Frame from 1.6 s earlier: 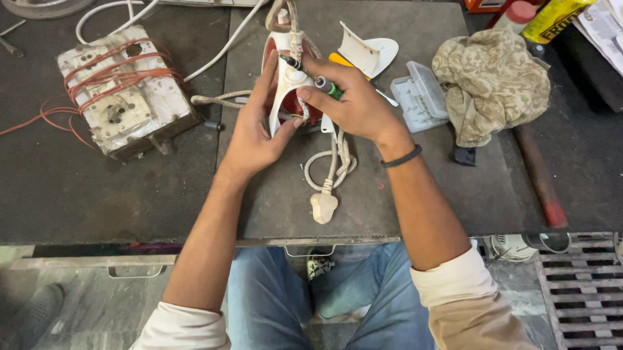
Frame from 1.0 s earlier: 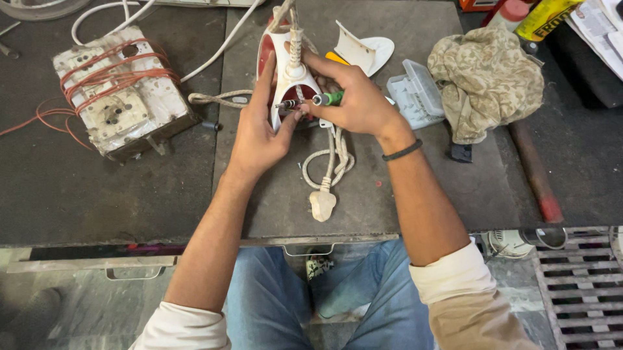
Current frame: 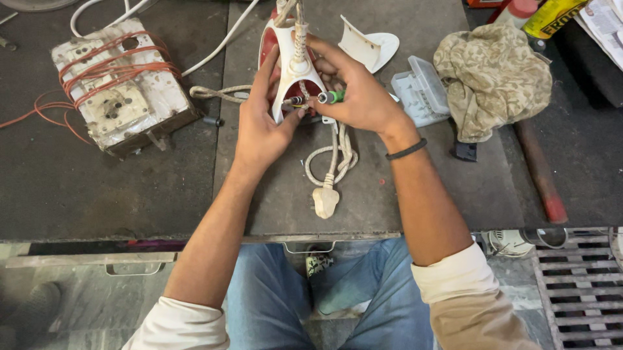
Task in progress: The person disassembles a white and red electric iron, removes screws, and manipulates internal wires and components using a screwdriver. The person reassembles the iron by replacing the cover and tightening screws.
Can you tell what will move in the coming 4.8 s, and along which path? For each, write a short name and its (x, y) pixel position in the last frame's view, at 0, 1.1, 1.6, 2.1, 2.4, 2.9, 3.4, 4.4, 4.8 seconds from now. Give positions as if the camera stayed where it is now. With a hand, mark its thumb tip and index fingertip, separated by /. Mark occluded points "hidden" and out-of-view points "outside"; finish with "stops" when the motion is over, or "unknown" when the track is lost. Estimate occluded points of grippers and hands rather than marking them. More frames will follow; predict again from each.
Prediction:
green-handled screwdriver: (319, 98) (312, 99) (308, 104) (309, 107) (304, 101) (308, 85) (310, 90) (325, 69) (323, 70)
left hand: (302, 114)/(275, 45) (293, 108)/(282, 51) (301, 110)/(282, 50) (300, 110)/(282, 53) (297, 106)/(284, 57) (297, 99)/(285, 60) (296, 102)/(286, 71) (253, 76)/(252, 54) (271, 86)/(272, 63)
right hand: (311, 103)/(303, 37) (309, 106)/(305, 39) (314, 98)/(307, 36) (319, 106)/(305, 38) (312, 98)/(310, 29) (303, 98)/(312, 28) (302, 95)/(305, 32) (310, 90)/(322, 16) (308, 90)/(319, 15)

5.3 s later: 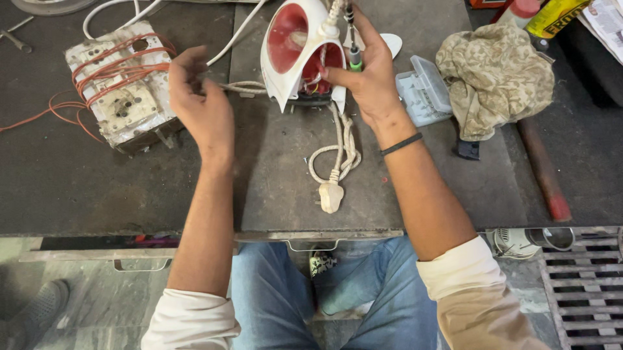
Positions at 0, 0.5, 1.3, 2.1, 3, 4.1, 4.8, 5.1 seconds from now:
green-handled screwdriver: (353, 46) (345, 42) (336, 52) (330, 55) (329, 58) (327, 58) stops
small dark grey sleeve: (218, 118) (219, 118) (312, 119) (311, 100) (305, 86) (303, 92) hidden hidden
left hand: (207, 85)/(203, 54) (209, 125)/(223, 108) (312, 127)/(294, 87) (313, 104)/(306, 94) (307, 97)/(300, 89) (299, 97)/(300, 81) stops
right hand: (319, 76)/(342, 1) (315, 74)/(334, 3) (313, 80)/(326, 5) (311, 85)/(320, 11) (309, 86)/(317, 15) (307, 87)/(315, 14) stops

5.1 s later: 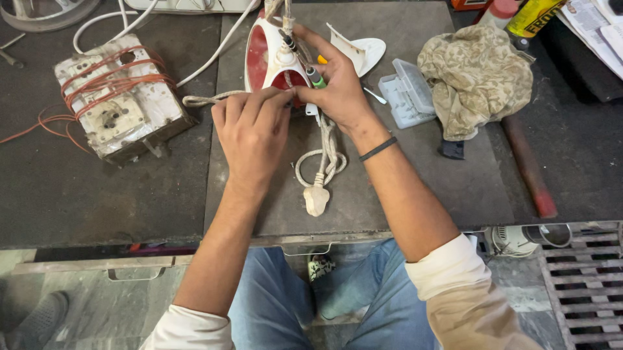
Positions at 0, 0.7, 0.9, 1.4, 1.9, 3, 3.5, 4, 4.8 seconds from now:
green-handled screwdriver: (307, 67) (309, 69) (309, 68) (315, 68) (291, 94) (290, 92) (292, 93) (292, 95) (296, 97)
left hand: (285, 107)/(287, 91) (290, 102)/(277, 109) (291, 104)/(276, 110) (291, 101)/(278, 111) (289, 111)/(279, 101) (288, 115)/(278, 108) stops
right hand: (294, 95)/(293, 26) (292, 97)/(294, 27) (293, 97)/(294, 28) (300, 99)/(298, 27) (284, 118)/(291, 27) (286, 122)/(288, 38) (286, 123)/(291, 38) (287, 124)/(291, 39) (286, 118)/(293, 37)

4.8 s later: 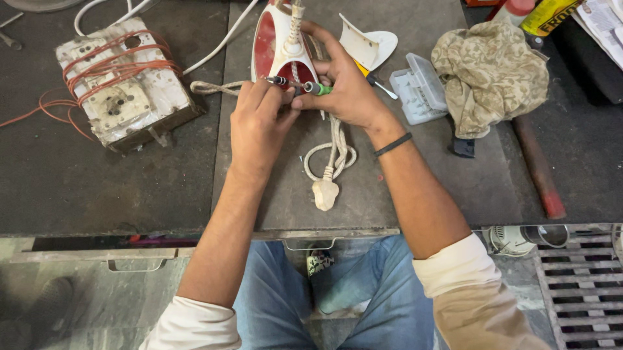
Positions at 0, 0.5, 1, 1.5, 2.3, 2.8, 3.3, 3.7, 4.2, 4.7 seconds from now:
green-handled screwdriver: (305, 87) (306, 88) (307, 95) (303, 121) (298, 122) (316, 122) (346, 103) (355, 90) (380, 64) (350, 81)
small dark grey sleeve: (297, 90) (299, 91) (301, 91) (305, 96) (304, 96) (307, 99) (325, 89) (330, 79) (339, 72) (325, 85)
left hand: (298, 102)/(285, 100) (283, 100)/(273, 86) (293, 100)/(284, 63) (300, 98)/(291, 73) (300, 96)/(290, 74) stops
right hand: (294, 108)/(304, 24) (293, 106)/(307, 28) (298, 108)/(319, 49) (312, 114)/(313, 97) (301, 111)/(313, 100) (310, 106)/(311, 87) (324, 98)/(325, 82) (329, 87)/(324, 65) (349, 75)/(339, 56) (317, 93)/(336, 95)

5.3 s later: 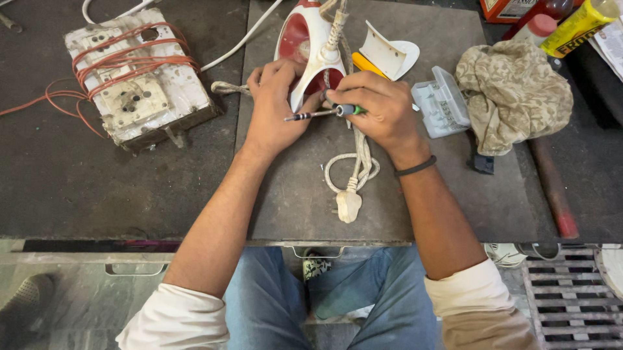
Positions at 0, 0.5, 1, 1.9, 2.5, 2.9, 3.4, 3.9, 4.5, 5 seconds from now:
green-handled screwdriver: (334, 111) (319, 114) (364, 106) (323, 116) (315, 115) (334, 116) (367, 60) (355, 71) stops
small dark grey sleeve: (329, 101) (324, 98) (347, 75) (327, 97) (325, 100) (331, 99) hidden hidden hidden hidden
left hand: (320, 98)/(310, 78) (319, 97)/(308, 75) (318, 96)/(308, 74) (317, 103)/(309, 76) (317, 102)/(308, 76) (319, 103)/(307, 75) (304, 98)/(306, 72) (240, 70)/(250, 55) (250, 107)/(247, 103) (254, 101)/(250, 95)
right hand: (333, 102)/(336, 96) (330, 101)/(331, 97) (347, 84)/(353, 63) (323, 101)/(338, 100) (321, 108)/(331, 94) (327, 108)/(338, 90) (360, 67)/(366, 62) (353, 87)/(362, 78) (350, 82)/(360, 68) (347, 77)/(350, 82)

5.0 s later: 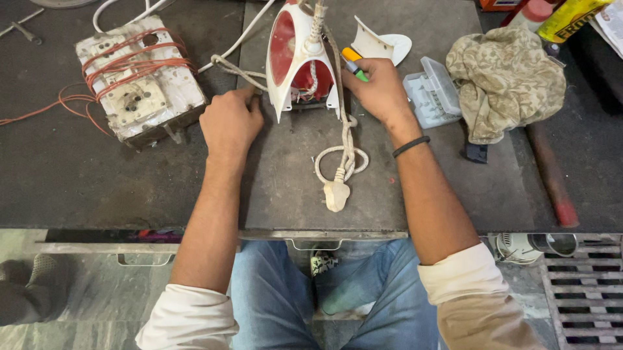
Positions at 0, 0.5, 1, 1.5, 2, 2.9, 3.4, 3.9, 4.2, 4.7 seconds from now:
white and red electric iron: (302, 54) (302, 54) (302, 54) (302, 54) (302, 56) (279, 46) (272, 44) (281, 45) (306, 52) (304, 54)
green-handled screwdriver: (349, 65) (356, 45) (351, 59) (325, 104) (348, 42) (363, 40) (349, 45) (359, 42) stops
small white sleeve: hidden hidden (281, 86) (306, 113) (332, 56) (344, 46) (329, 56) (340, 51) stops
left hand: (254, 101)/(251, 95) (253, 90)/(246, 89) (274, 89)/(278, 83) (299, 114)/(302, 108) (292, 130)/(285, 64) (261, 68)/(236, 37) (249, 65)/(223, 32) (262, 78)/(237, 45) (288, 90)/(273, 46) (279, 85)/(272, 46)
right hand: (342, 74)/(347, 79) (346, 58)/(345, 69) (326, 83)/(329, 49) (312, 113)/(311, 99) (335, 56)/(335, 51) (349, 47)/(348, 47) (336, 54)/(338, 54) (347, 50)/(345, 48) stops

